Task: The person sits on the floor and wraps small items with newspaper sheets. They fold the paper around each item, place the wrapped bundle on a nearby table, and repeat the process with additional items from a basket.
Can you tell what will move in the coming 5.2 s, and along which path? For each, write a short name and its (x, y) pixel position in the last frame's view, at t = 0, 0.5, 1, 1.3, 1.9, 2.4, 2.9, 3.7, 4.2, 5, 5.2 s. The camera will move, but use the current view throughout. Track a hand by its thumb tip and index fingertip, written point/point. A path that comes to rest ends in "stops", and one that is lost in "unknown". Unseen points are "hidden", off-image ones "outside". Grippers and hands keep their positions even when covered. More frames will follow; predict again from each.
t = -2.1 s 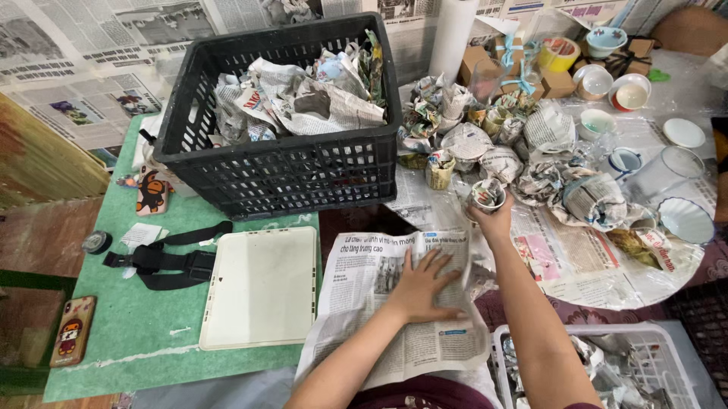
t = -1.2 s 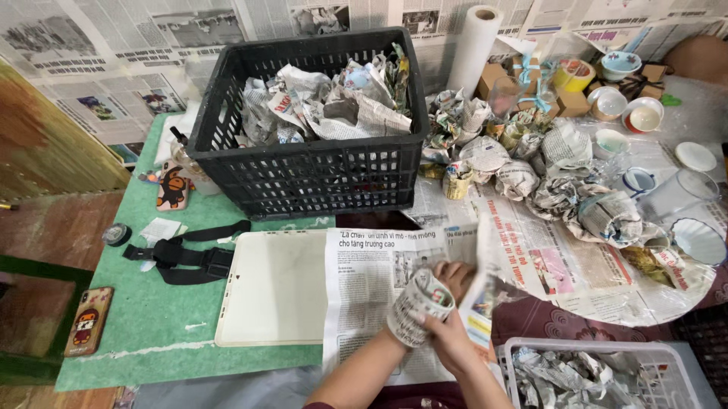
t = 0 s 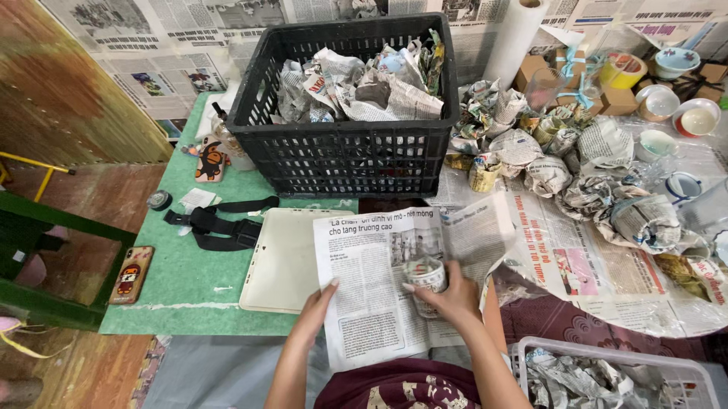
large newspaper sheet with green print: (404, 278) (452, 267) (455, 259) (459, 266) (458, 265) (445, 257) (425, 242) (425, 260) (419, 265) (425, 269) (425, 268)
left hand: (336, 283)/(340, 288) (423, 270)/(429, 260) (452, 300)/(454, 279) (446, 298)/(454, 284) (447, 282)/(462, 265) (417, 283)/(405, 268) (426, 323)/(426, 296) (437, 265)/(432, 259) (440, 274)/(429, 271) (442, 255)/(433, 260) (448, 257)/(441, 257)
right hand: (414, 290)/(438, 268) (432, 282)/(450, 268) (471, 302)/(477, 293) (469, 308)/(486, 281) (431, 313)/(463, 289) (427, 314)/(455, 276) (427, 312)/(435, 258) (420, 312)/(443, 271) (431, 316)/(440, 280) (436, 303)/(451, 251) (437, 306)/(451, 259)

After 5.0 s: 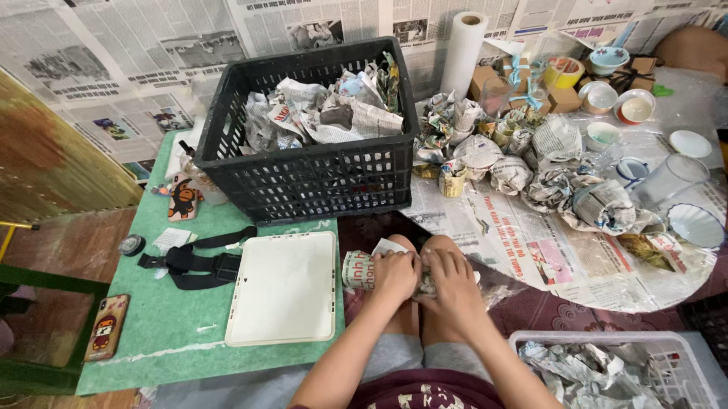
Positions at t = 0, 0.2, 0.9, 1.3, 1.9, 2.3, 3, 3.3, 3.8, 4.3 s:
large newspaper sheet with green print: (404, 273) (404, 272) (410, 282) (484, 286) (462, 290) (459, 293) (458, 295) (455, 292) (459, 285) (484, 287)
left hand: (419, 258)/(411, 264) (424, 258)/(418, 259) (441, 309)/(430, 281) (481, 322)/(459, 266) (449, 328)/(433, 251) (455, 251)/(479, 254) (439, 254)/(438, 255) (442, 270)/(446, 267) (419, 294)/(420, 273) (478, 301)/(478, 269)
right hand: (418, 305)/(426, 252) (420, 308)/(427, 260) (431, 318)/(443, 275) (496, 297)/(477, 283) (444, 320)/(462, 283) (436, 319)/(468, 277) (437, 323)/(456, 284) (442, 317)/(466, 274) (443, 315)/(459, 283) (445, 305)/(459, 282)

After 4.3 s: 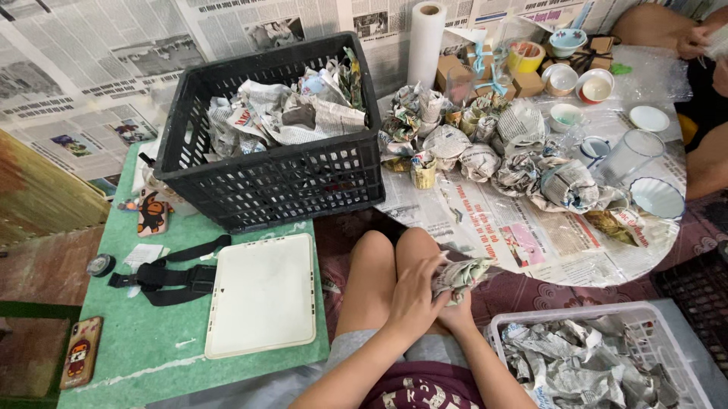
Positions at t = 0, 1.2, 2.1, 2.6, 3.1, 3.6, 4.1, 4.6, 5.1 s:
large newspaper sheet with green print: (460, 276) (447, 280) (445, 284) (436, 269) (437, 283) (425, 291) (440, 280) (440, 286) (454, 251)
left hand: (452, 292)/(448, 260) (437, 304)/(437, 289) (438, 289)/(438, 286) (453, 302)/(438, 279) (437, 278)/(427, 242) (442, 271)/(431, 248) (427, 265)/(420, 250) (419, 258)/(441, 262) (427, 233)/(448, 233)
right hand: (426, 297)/(439, 274) (427, 290)/(434, 271) (420, 299)/(443, 267) (436, 276)/(438, 255) (415, 295)/(437, 262) (409, 305)/(431, 267) (421, 291)/(445, 261) (426, 304)/(448, 260) (437, 263)/(453, 226)

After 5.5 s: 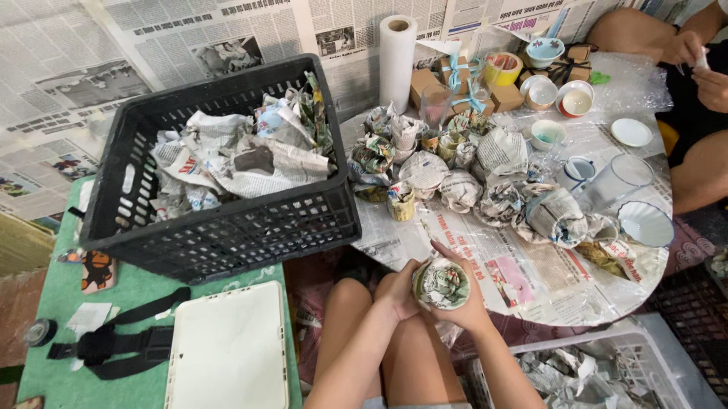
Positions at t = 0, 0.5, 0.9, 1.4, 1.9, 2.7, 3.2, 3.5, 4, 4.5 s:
large newspaper sheet with green print: (441, 284) (470, 252) (446, 223) (445, 218) (436, 205) stops
white scalloped bowl with blue rim: (645, 223) (645, 223) (645, 223) (645, 223) (645, 223) (645, 223) (648, 220) (698, 231) (493, 263) (470, 240)
left hand: (421, 260)/(444, 264) (442, 236)/(462, 241) (427, 234)/(432, 234) (429, 230)/(425, 216) (430, 226)/(423, 214) (477, 288)/(480, 280) (481, 289)/(484, 282) (484, 290)/(487, 283) (467, 266)/(461, 250) (309, 208)/(311, 189)
right hand: (429, 306)/(442, 259) (457, 258)/(480, 236) (430, 233)/(454, 210) (436, 236)/(458, 216) (432, 223)/(450, 208) (599, 299)/(605, 297) (647, 246)/(652, 237) (697, 252)/(695, 249) (500, 292)/(503, 283) (459, 269)/(480, 251)

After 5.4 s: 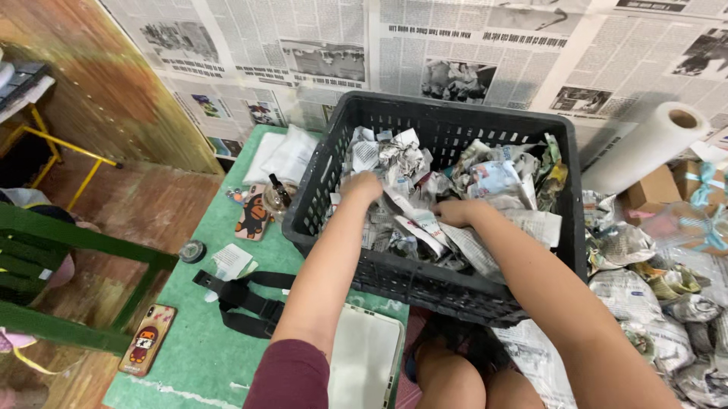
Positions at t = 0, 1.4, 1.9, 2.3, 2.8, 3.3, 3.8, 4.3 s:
newspaper piece with large red letters: (423, 225) (435, 117) (389, 124) (458, 135) (528, 83) (466, 134) (370, 120) hidden
newspaper scrap with black and blue headline: hidden (432, 107) (373, 86) (422, 83) (373, 90) (386, 157) stops
left hand: (379, 186)/(373, 181) (406, 137)/(402, 117) (366, 101)/(365, 92) (366, 109)/(374, 96) (362, 124)/(360, 132) (424, 155)/(426, 138) (368, 145)/(346, 109) (411, 149)/(410, 147)
right hand: (435, 221)/(428, 214) (466, 135)/(463, 124) (481, 176)/(484, 154) (481, 126)/(482, 105) (564, 92)/(555, 100) (506, 119)/(495, 127) (516, 147)/(532, 135) (440, 176)/(449, 147)

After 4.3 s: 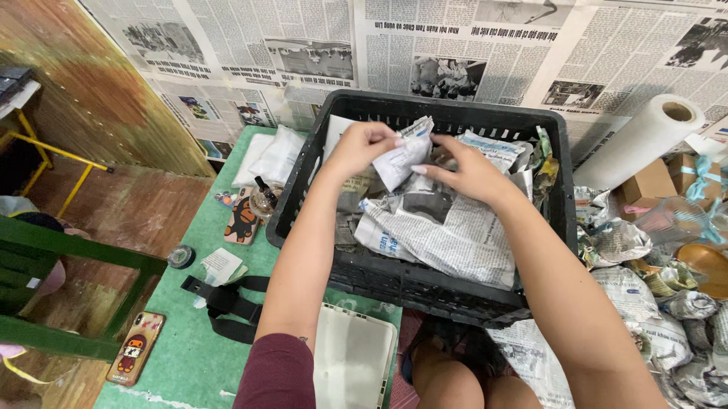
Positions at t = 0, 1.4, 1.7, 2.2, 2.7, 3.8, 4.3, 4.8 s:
crumpled newspaper piece with light blue patches: (491, 153) (491, 153) (470, 160) (487, 110) (487, 112) (456, 161) stops
small newspaper sheet with blue headline: (404, 153) (418, 135) (381, 101) (379, 190) (385, 149) outside outside outside
left hand: (396, 147)/(396, 144) (399, 137)/(399, 127) (365, 111)/(369, 98) (399, 161)/(401, 144) (381, 110)/(356, 91) outside outside (489, 395)/(483, 366)
right hand: (425, 173)/(435, 144) (464, 125)/(477, 133) (480, 171)/(478, 157) (541, 97)/(555, 80) (523, 120)/(543, 96) outside/(515, 396) outside outside

